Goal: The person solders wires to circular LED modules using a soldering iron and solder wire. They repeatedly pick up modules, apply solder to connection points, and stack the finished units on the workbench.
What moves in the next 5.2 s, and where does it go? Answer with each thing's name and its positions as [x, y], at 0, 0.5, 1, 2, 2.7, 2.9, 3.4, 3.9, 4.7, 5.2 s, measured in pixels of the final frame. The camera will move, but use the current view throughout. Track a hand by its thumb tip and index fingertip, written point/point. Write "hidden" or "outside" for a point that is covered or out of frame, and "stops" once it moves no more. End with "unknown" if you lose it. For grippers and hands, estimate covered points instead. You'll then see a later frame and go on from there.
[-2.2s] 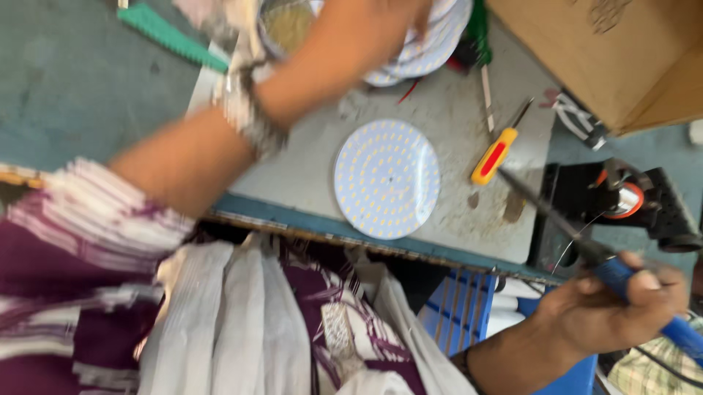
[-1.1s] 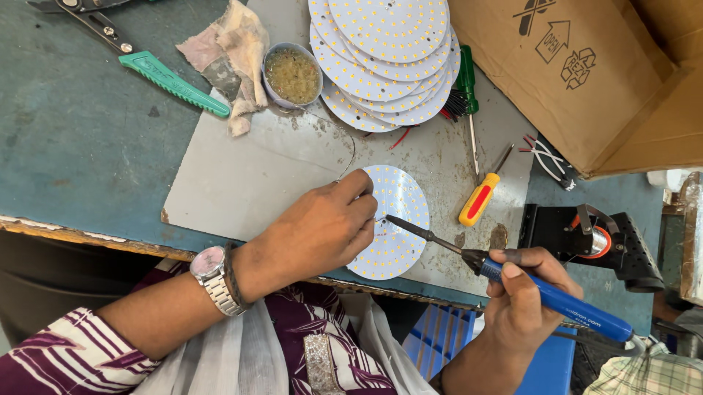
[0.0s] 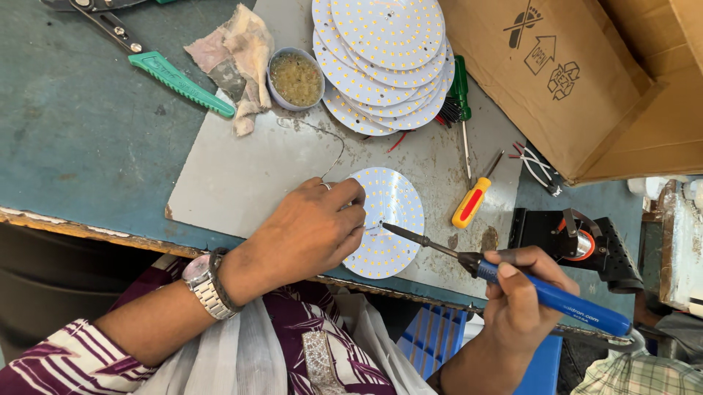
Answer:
blue soldering iron: [511, 279] [505, 278] [503, 278] [544, 292] [479, 267] [470, 264] [352, 214] [380, 252] [512, 271] [509, 279]
thin solder wire: [367, 228] [370, 227] [372, 225] [190, 280] hidden hidden hidden hidden [337, 250] [338, 249]
round white LED module: [378, 223] [378, 223] [378, 223] [359, 239] [425, 43] [381, 62] stops
left hand: [359, 230]/[351, 227] [362, 230]/[353, 226] [366, 227]/[359, 223] [317, 316]/[308, 307] [411, 60]/[408, 65] [402, 145]/[386, 147] unknown
right hand: [512, 271]/[500, 263] [504, 267]/[494, 258] [497, 264]/[487, 254] [563, 295]/[549, 287] [499, 277]/[490, 270] [486, 269]/[480, 255] [354, 258]/[351, 246] [364, 279]/[375, 273] [538, 288]/[522, 260] [510, 268]/[505, 267]

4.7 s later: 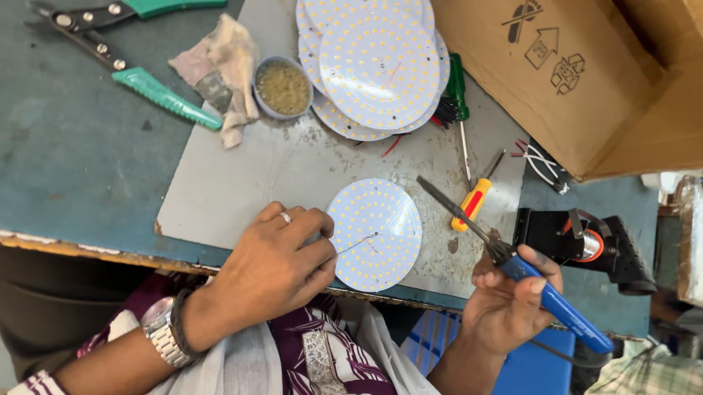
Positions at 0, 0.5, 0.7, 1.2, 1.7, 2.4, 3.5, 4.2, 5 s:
thin solder wire: [343, 250] [344, 249] [345, 249] [350, 246] [360, 247] [361, 243] [354, 244] stops
left hand: [330, 263]/[325, 257] [335, 261]/[326, 257] [337, 262]/[328, 256] [339, 259]/[332, 254] [351, 259]/[345, 255] stops
right hand: [541, 284]/[526, 256] [514, 265]/[509, 263] [503, 259]/[503, 258] [499, 255]/[501, 254] [526, 261]/[522, 260] [511, 254]/[511, 254] [517, 255]/[512, 255] [521, 264]/[518, 257] [493, 264]/[493, 254]

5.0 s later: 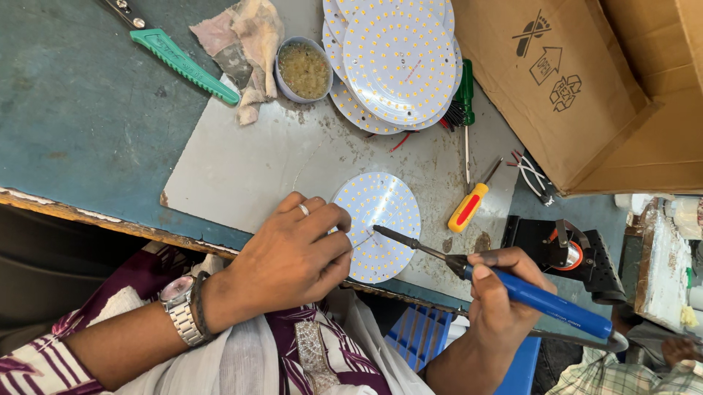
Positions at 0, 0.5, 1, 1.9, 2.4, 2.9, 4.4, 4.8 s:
blue soldering iron: [494, 280] [503, 285] [516, 289] [538, 321] [550, 335] [546, 328] [520, 291] [514, 283]
thin solder wire: [357, 244] [352, 255] [317, 288] [304, 273] hidden hidden [353, 235] [353, 233]
round white LED module: [375, 227] [375, 227] [354, 232] [336, 223] [390, 126] [398, 32] stops
left hand: [348, 256]/[341, 251] [341, 272]/[337, 262] [302, 293]/[295, 282] [282, 272]/[282, 268] [328, 173]/[334, 172] [434, 147]/[415, 139] [344, 239]/[344, 230] [348, 236]/[349, 228]
right hand: [484, 270]/[484, 260] [505, 278]/[502, 270] [525, 286]/[514, 280] [556, 319]/[539, 314] [580, 343]/[562, 333] [569, 335]/[555, 328] [530, 287]/[522, 282] [526, 279]/[518, 276]

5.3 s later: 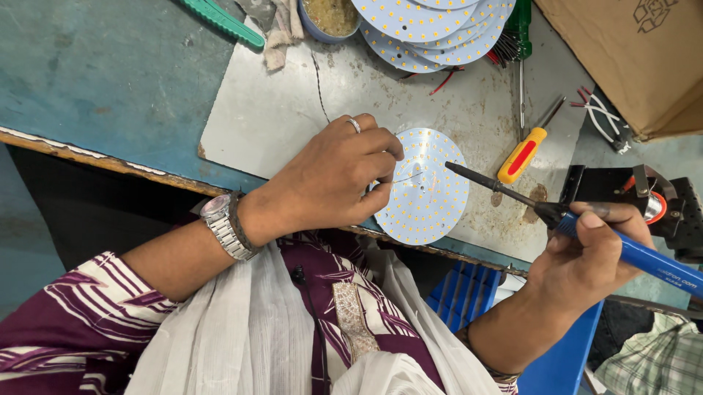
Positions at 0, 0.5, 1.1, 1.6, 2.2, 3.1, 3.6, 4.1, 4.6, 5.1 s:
blue soldering iron: [577, 228] [578, 238] [562, 239] [554, 230] [550, 232] [554, 236] [552, 236] [562, 239] [594, 245] [632, 260]
thin solder wire: [393, 181] [392, 185] [395, 189] [399, 187] [400, 184] [407, 198] [410, 194] [394, 260] [268, 212] hidden
round white LED module: [420, 185] [420, 185] [420, 185] [420, 185] [420, 185] [420, 185] [420, 185] [420, 185] [406, 184] [407, 194]
left hand: [389, 184]/[384, 175] [381, 184]/[374, 181] [385, 194]/[376, 189] [383, 195]/[376, 190] [387, 190]/[380, 183] [396, 209]/[393, 199] [395, 205]/[400, 193] [385, 263]/[376, 254] [378, 240]/[370, 233] [383, 202]/[379, 202]
right hand: [593, 228]/[584, 225] [598, 236]/[586, 233] [565, 229]/[558, 226] [553, 219]/[554, 213] [544, 216]/[550, 211] [556, 224]/[555, 219] [551, 222]/[553, 219] [569, 227]/[567, 222] [611, 238]/[602, 237] [666, 263]/[649, 264]

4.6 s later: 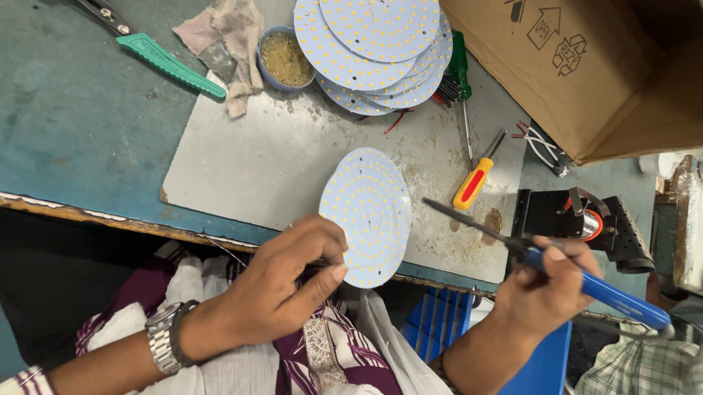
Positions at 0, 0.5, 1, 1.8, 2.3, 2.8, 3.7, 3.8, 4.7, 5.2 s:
blue soldering iron: [545, 263] [580, 282] [572, 292] [498, 249] [493, 246] [494, 247] [486, 250] [485, 249] [499, 265] [521, 290]
thin solder wire: [228, 252] hidden hidden [295, 173] [299, 177] [286, 178] [279, 183] [279, 182] [262, 175] [264, 179]
round white LED module: [366, 217] [365, 228] [375, 144] [390, 18] stops
left hand: [341, 273]/[333, 267] [341, 237]/[338, 237] unknown
right hand: [559, 257]/[551, 256] [608, 277]/[594, 278] [599, 281]/[588, 282] [498, 245]/[495, 242] [490, 237]/[492, 233] [485, 234]/[485, 233] [485, 235]/[488, 232] [484, 234]/[488, 231] [498, 245]/[497, 240] [529, 262]/[520, 258]

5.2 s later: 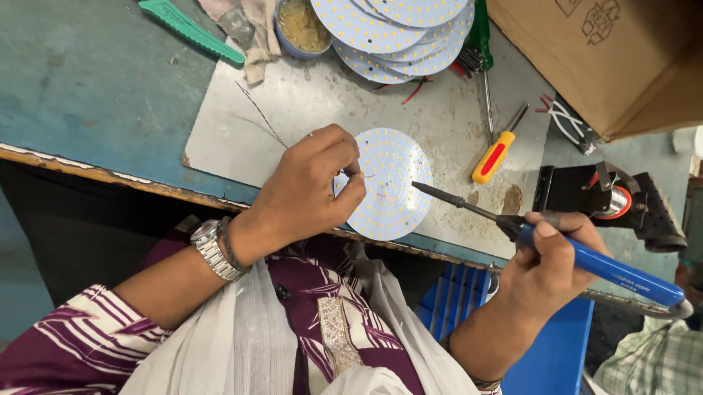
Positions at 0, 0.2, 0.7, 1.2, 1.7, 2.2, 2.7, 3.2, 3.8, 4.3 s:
blue soldering iron: [546, 244] [565, 259] [640, 311] [655, 326] [695, 375] [700, 312] [664, 286] stops
thin solder wire: [283, 143] [323, 162] [400, 199] [457, 226] [455, 215] [452, 201] [448, 186] hidden hidden hidden
round white LED module: [383, 183] [383, 183] [383, 183] [383, 183] [383, 186] [355, 210] outside outside outside outside
stack of round LED modules: [395, 33] [395, 33] [395, 33] [395, 33] [395, 33] [395, 33] [395, 33] [395, 33] outside outside
left hand: [356, 178]/[350, 173] [375, 181]/[369, 177] [467, 164]/[458, 160] [448, 202]/[449, 200] [406, 217]/[432, 195] [324, 249]/[351, 235] outside outside outside outside
right hand: [551, 234]/[541, 231] [572, 248]/[567, 245] [659, 317]/[639, 307] [644, 342]/[626, 331] outside/[653, 384] [661, 319]/[653, 314] [586, 276]/[597, 269] [470, 96]/[494, 60] outside outside

